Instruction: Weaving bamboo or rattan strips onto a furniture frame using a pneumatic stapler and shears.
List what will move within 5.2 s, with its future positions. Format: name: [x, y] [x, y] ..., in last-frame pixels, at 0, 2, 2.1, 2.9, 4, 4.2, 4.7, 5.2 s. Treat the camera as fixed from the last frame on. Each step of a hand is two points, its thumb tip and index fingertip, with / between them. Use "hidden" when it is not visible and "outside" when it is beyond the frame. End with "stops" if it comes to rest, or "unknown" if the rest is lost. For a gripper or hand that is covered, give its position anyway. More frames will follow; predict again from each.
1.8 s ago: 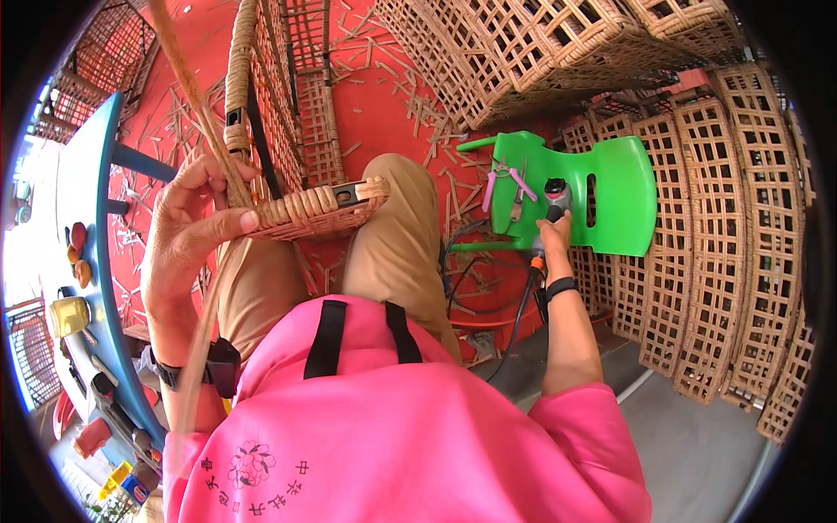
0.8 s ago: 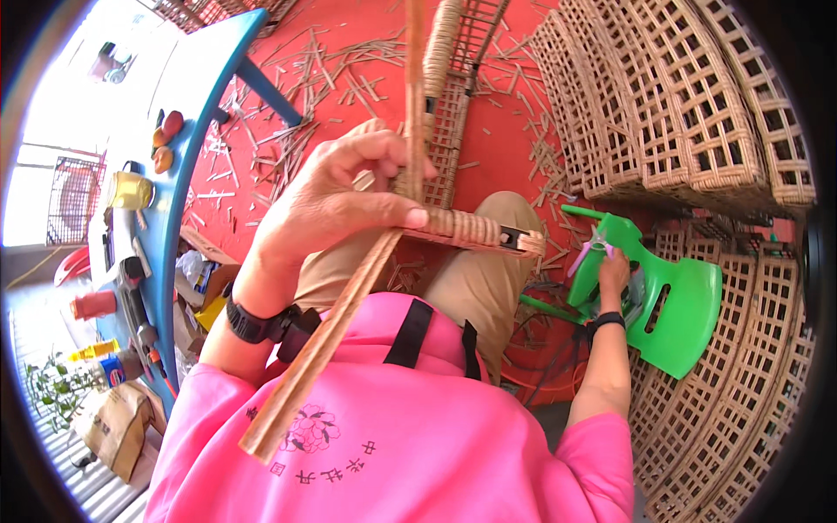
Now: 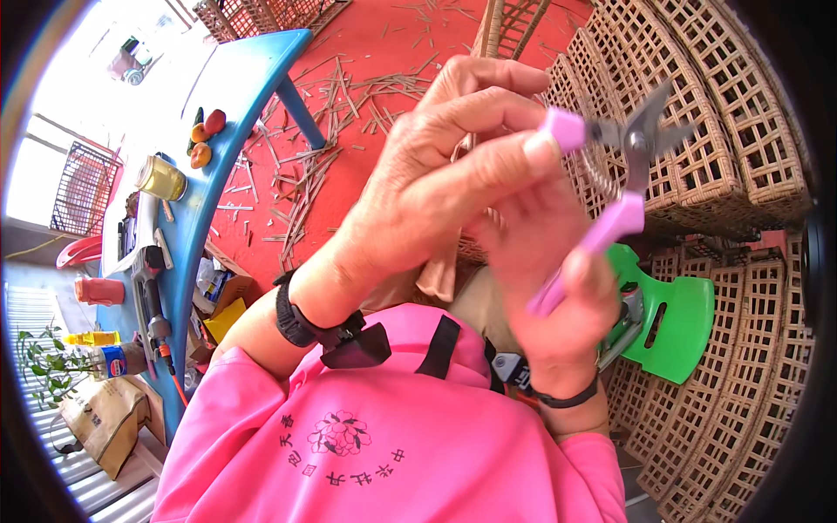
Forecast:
pink-handled shears: [608, 177] [530, 228] [530, 228] [602, 270] [629, 253] [646, 245] [518, 266] [513, 251]
woven rattan furniture frame: [500, 52] [500, 52] [500, 52] [500, 52] [500, 52] [500, 52] [459, 137] [449, 123]
short rattan strip: [442, 261] [448, 263] [448, 263] [436, 167] [414, 137] [486, 112] [491, 124] [483, 118]
left hand: [544, 139]/[554, 112] [458, 125]/[471, 127] [447, 109]/[462, 110] [448, 232]/[456, 217] [459, 220]/[460, 220] [482, 160]/[474, 162] [494, 155]/[492, 160] [497, 151]/[493, 161]
right hand: [575, 241]/[505, 119] [528, 245]/[563, 232] [528, 246]/[562, 231] [588, 275]/[615, 270] [613, 253]/[635, 253] [644, 251]/[629, 235] [518, 263]/[488, 279] [506, 247]/[488, 278]

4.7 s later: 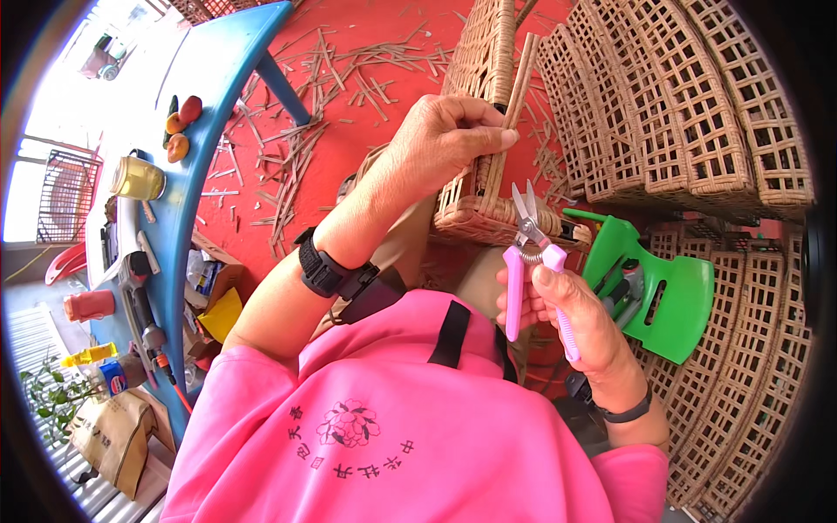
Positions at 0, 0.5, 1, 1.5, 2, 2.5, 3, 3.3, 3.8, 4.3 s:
pink-handled shears: [536, 261] [534, 248] [533, 247] [536, 243] [529, 238] [535, 240] [538, 236] [535, 243] [610, 268] [618, 230]
woven rattan furniture frame: [481, 124] [481, 108] [475, 103] [475, 100] [472, 94] [476, 93] [475, 88] [484, 132] [484, 132] [514, 115]
short rattan strip: [514, 107] [505, 100] [500, 97] [502, 100] [509, 98] [516, 95] [536, 96] [522, 40] hidden hidden
left hand: [511, 138]/[507, 143] [515, 135]/[509, 145] [513, 133]/[508, 145] [515, 131]/[506, 148] [524, 130]/[512, 147] [527, 130]/[512, 147] [541, 132]/[533, 141] [528, 81]/[538, 89] [422, 163]/[428, 138] [442, 211]/[449, 202]
right hand: [541, 264]/[503, 272] [529, 246]/[502, 272] [527, 235]/[500, 268] [527, 236]/[510, 268] [505, 250]/[522, 279] [507, 265]/[538, 283] [511, 256]/[538, 277] [507, 274]/[524, 277] [608, 258]/[598, 260] [606, 227]/[622, 241]

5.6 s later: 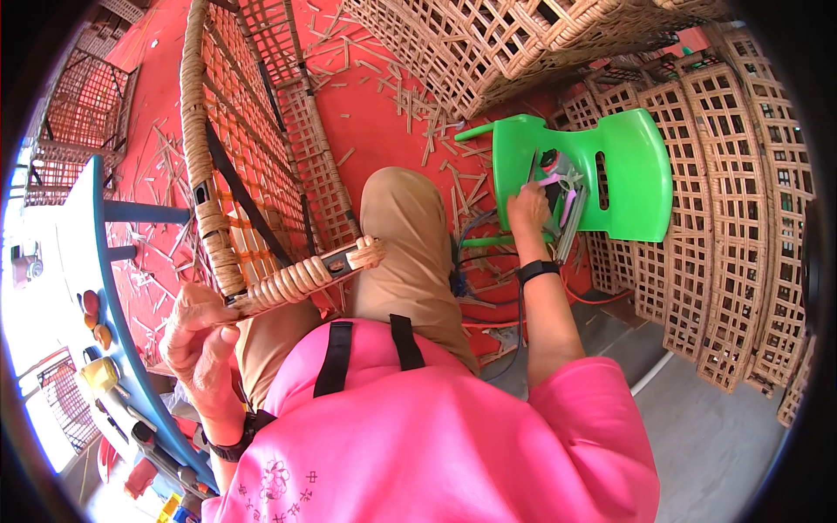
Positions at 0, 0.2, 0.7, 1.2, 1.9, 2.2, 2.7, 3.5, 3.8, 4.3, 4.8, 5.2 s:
long metal weaving tool: hidden hidden hidden [500, 227] [377, 294] [375, 280] [373, 279] [367, 282] [351, 288] [302, 334] [250, 376] [264, 356]
woven rattan furniture frame: [251, 170] [252, 170] [252, 194] [245, 189] [236, 185] [236, 183] [233, 181] [236, 178] [230, 176] [226, 171] [224, 163] [225, 161]
left hand: [226, 324]/[228, 318] [243, 328]/[235, 312] [268, 340]/[254, 317] [265, 339]/[253, 323] [259, 335]/[254, 322] [251, 323]/[261, 328] [262, 331]/[264, 326] [236, 305]/[251, 320] [231, 295]/[252, 313] [248, 311]/[253, 315] [254, 304]/[258, 308] [261, 306]/[259, 302]
right hand: [515, 188]/[528, 183] [519, 195]/[529, 191] [521, 203]/[523, 206] [516, 240]/[504, 240] [426, 361]/[414, 328] [422, 349]/[410, 315] [422, 342]/[412, 312] [424, 342]/[412, 315] [407, 351]/[395, 321] [376, 363]/[339, 345] [305, 411]/[270, 400] [336, 410]/[316, 395]

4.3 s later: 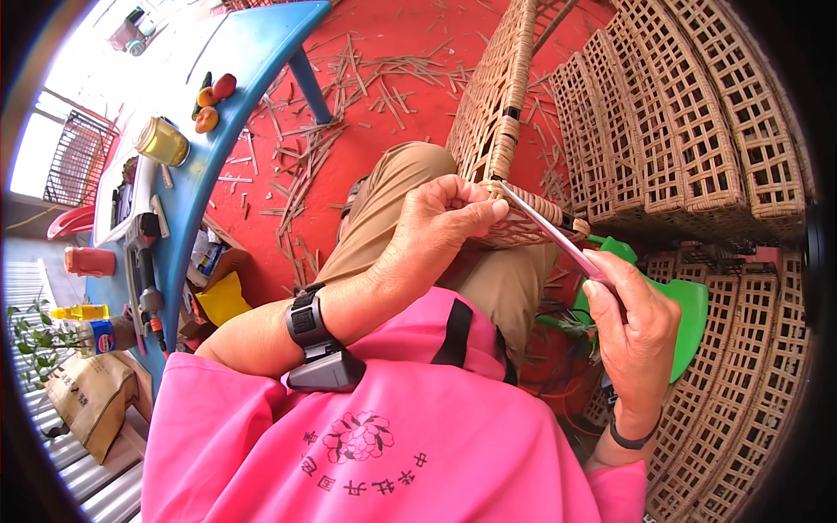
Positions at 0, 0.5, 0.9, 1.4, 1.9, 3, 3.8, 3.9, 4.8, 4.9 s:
long metal weaving tool: [560, 238] [557, 224] [519, 231] [528, 218] [533, 223] [517, 224] [532, 214] [531, 214] [668, 234] [657, 235]
woven rattan furniture frame: [497, 118] [482, 111] [479, 110] [478, 109] [479, 109] [480, 109] [478, 108] [478, 110] [486, 113] [488, 115]
left hand: [500, 202]/[487, 208] [506, 202]/[493, 208] [507, 208]/[496, 206] [513, 203]/[502, 200] [514, 197]/[494, 197] [504, 211]/[486, 181] [505, 195]/[486, 174] [508, 194]/[489, 175] [494, 233]/[490, 173] [487, 233]/[489, 178]
right hand: [593, 283]/[596, 253] [597, 262]/[597, 238] [548, 299]/[547, 278] [568, 275]/[568, 266] [575, 269]/[580, 271] [537, 278]/[541, 260] [564, 258]/[561, 234] [563, 260]/[561, 236] [663, 295]/[647, 264] [631, 301]/[626, 262]

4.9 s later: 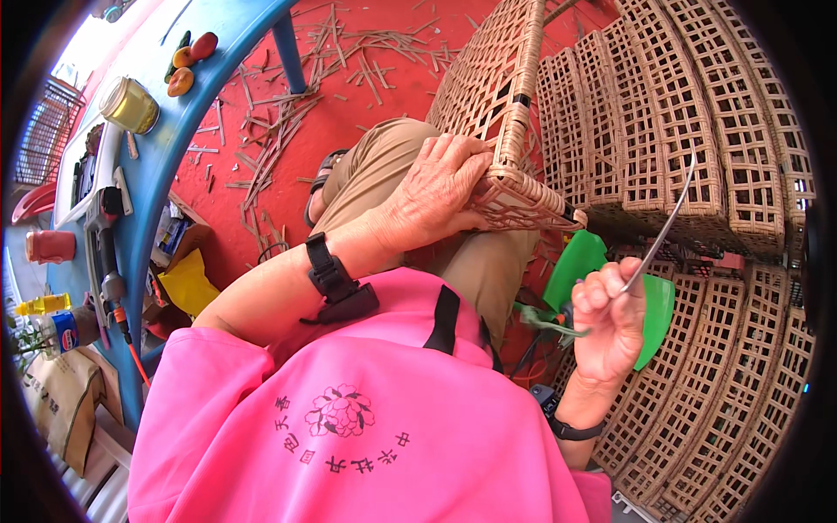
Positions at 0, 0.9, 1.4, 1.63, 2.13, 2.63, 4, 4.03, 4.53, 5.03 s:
long metal weaving tool: [658, 242] [569, 236] [562, 220] [546, 214] [527, 207] stops
woven rattan furniture frame: [497, 102] [488, 93] [479, 90] [476, 89] [471, 88] [478, 97] [486, 111] stops
left hand: [482, 220]/[492, 165] [495, 212]/[486, 177] [496, 214]/[486, 179] [496, 211]/[482, 177] [493, 204]/[483, 167] [499, 182]/[479, 157] [471, 193]/[459, 164] [471, 193]/[459, 165] [471, 194]/[456, 162] [484, 190]/[470, 167]
right hand: [631, 299]/[627, 262] [574, 278]/[582, 236] [575, 265]/[575, 222] [551, 262]/[554, 214] [522, 251]/[537, 208] stops

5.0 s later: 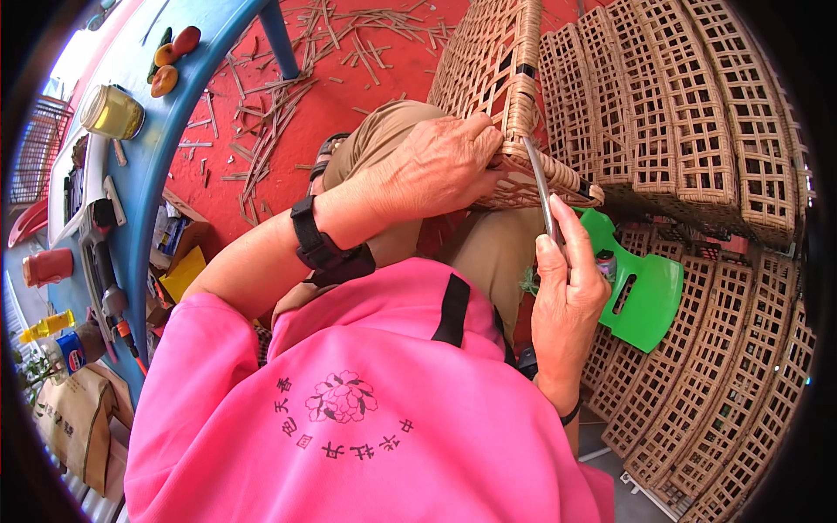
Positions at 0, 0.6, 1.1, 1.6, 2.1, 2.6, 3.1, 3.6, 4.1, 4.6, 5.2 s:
gray pneumatic stapler: [604, 268] [604, 268] [604, 268] [604, 268] [604, 268] [604, 268] [604, 268] [604, 268] [601, 281] [623, 290] [646, 212]
pink-handled shears: [602, 277] [602, 277] [602, 277] [602, 277] [602, 277] [600, 267] [602, 217] [601, 230] [601, 230] [601, 230] hidden
long metal weaving tool: [543, 194] [586, 252] [563, 262] [582, 248] [582, 254] [582, 254] [582, 254] [582, 254] [582, 254] [582, 254] hidden
woven rattan furniture frame: [494, 89] [520, 112] [545, 104] [535, 90] [526, 90] [561, 53] [564, 84] [562, 83] [549, 89] [522, 78] [496, 71]
left hand: [497, 177]/[482, 154] [498, 174]/[480, 149] [490, 117]/[473, 140] [469, 118]/[464, 127] [457, 124]/[454, 124] [503, 146]/[461, 159] [498, 126]/[469, 146] [493, 122]/[472, 141] [496, 128]/[489, 132] [492, 196]/[478, 152] [510, 194]/[500, 159]
right hand: [543, 239]/[557, 203] [570, 286]/[590, 258] [556, 261]/[556, 259] [583, 247]/[576, 240] [580, 263]/[577, 265] [576, 261]/[575, 265] [576, 219]/[575, 224] [584, 238]/[582, 241] [576, 268]/[580, 283] [608, 286]/[625, 284] [659, 311]/[645, 247]

